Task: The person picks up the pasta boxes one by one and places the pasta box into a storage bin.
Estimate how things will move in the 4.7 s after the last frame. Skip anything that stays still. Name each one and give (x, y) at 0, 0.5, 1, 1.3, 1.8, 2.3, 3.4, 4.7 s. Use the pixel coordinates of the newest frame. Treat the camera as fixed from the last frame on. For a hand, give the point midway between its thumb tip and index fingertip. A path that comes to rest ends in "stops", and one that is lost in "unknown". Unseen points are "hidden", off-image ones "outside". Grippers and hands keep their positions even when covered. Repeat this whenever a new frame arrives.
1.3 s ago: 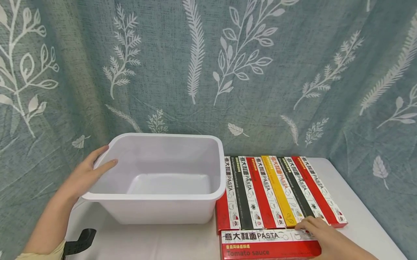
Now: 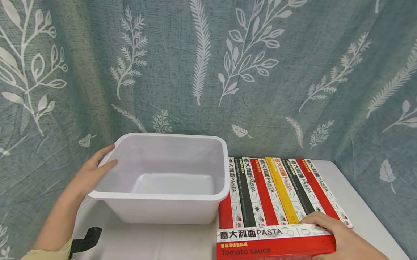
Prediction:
red tomato sauce pasta box: (276, 243) (246, 184) (206, 160) (190, 156) (177, 168) (172, 172) (172, 184) (172, 184)
left hand: (111, 150) (109, 151) (107, 152) (107, 151) (107, 151) (106, 152) (106, 152) (118, 157)
right hand: (291, 233) (272, 187) (229, 161) (211, 153) (190, 159) (185, 162) (231, 153) (316, 192)

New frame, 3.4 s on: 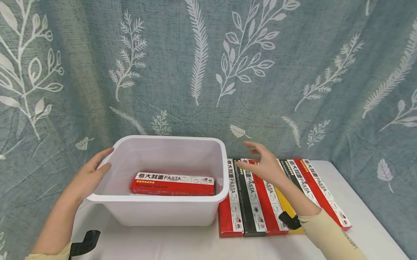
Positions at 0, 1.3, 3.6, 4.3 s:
red tomato sauce pasta box: (321, 192) (321, 192) (320, 189) (317, 175)
left hand: (106, 154) (118, 158) stops
right hand: (230, 151) (313, 188) (324, 199) (321, 186)

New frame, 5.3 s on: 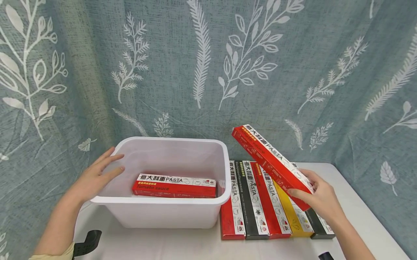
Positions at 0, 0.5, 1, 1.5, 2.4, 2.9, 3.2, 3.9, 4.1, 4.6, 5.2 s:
red tomato sauce pasta box: (273, 165) (246, 167) (216, 170) (195, 176) (180, 185) (171, 197) stops
right hand: (281, 176) (261, 175) (235, 174) (213, 166) (176, 176) (193, 170) (209, 164) (243, 173) (252, 177) (274, 187) (292, 197)

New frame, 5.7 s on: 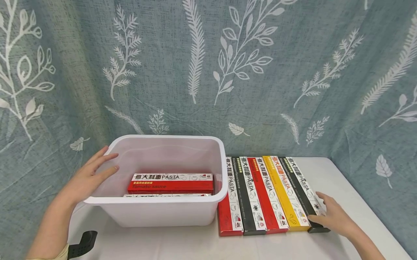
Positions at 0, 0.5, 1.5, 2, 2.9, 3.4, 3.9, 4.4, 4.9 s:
black pepper sauce pasta box: (302, 191) (303, 188) (305, 184) (306, 184) (297, 173) (282, 166) (270, 159) (254, 155) (229, 154)
right hand: (299, 200) (301, 203) (306, 206) (308, 200) (303, 189) (288, 183) (277, 177) (264, 172) (243, 168)

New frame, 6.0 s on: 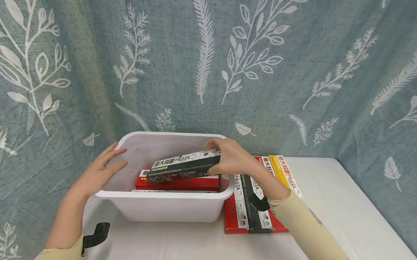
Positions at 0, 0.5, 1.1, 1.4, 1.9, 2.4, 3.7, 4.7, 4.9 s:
black pepper sauce pasta box: (186, 165) (176, 177) stops
yellow pasta box: (285, 177) (285, 177) (285, 177) (285, 177) (285, 177) (285, 177) (289, 189) (293, 189) (293, 189)
right hand: (199, 158) (196, 148) (236, 155) (251, 165) (276, 182) (285, 195) (286, 203) (293, 198) (294, 197)

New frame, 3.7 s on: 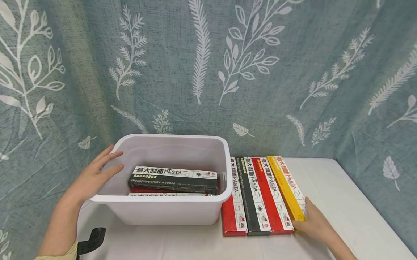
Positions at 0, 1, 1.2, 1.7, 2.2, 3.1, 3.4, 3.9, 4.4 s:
yellow pasta box: (288, 189) (292, 189) (292, 188) (294, 183) (290, 181) (272, 172) (262, 166) (236, 159) (212, 164)
right hand: (286, 205) (292, 199) (293, 198) (296, 194) (292, 192) (277, 182) (268, 176) (250, 171) (232, 168)

